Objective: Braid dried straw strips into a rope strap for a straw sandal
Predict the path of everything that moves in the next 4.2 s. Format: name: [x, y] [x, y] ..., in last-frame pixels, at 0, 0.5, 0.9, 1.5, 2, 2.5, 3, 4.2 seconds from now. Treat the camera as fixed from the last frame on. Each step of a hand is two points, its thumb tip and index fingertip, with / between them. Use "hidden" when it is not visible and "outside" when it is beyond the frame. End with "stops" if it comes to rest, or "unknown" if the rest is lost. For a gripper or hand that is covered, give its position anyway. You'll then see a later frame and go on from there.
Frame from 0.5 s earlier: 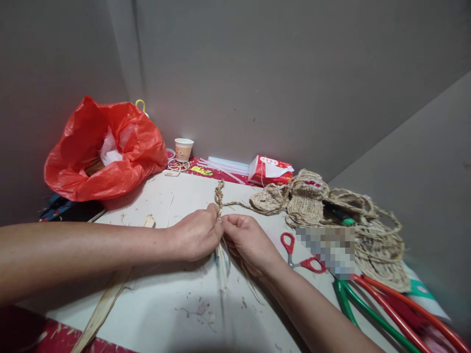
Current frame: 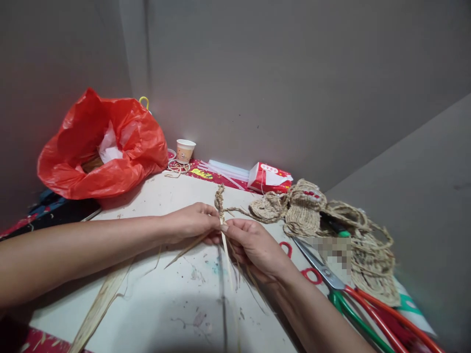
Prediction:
left hand: [222, 226]/[222, 226] [222, 226]/[221, 236] [224, 229]/[215, 230] [224, 226]/[217, 232] [220, 228]/[213, 233] [221, 230]/[216, 234] [228, 225]/[213, 228] [218, 235]/[215, 243]
right hand: [218, 224]/[229, 238] [218, 231]/[226, 241] [221, 232]/[231, 245] [220, 228]/[228, 239] [225, 231]/[231, 245] [218, 241]/[216, 254] [236, 222]/[237, 241] [221, 225]/[235, 242]

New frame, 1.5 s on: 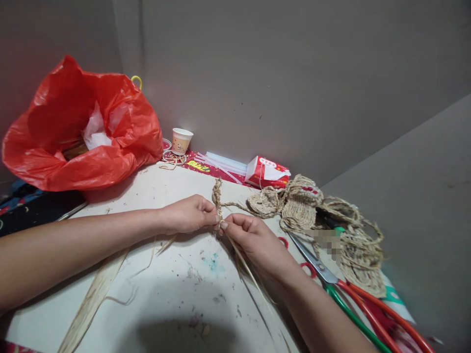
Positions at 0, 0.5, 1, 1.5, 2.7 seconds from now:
left hand: [223, 222]/[215, 229] [219, 225]/[211, 229] [219, 227]/[214, 230] [229, 221]/[211, 224] [217, 231]/[213, 240]
right hand: [219, 224]/[227, 235] [224, 227]/[229, 241] [216, 238]/[213, 251] [239, 220]/[238, 239] [220, 221]/[235, 239]

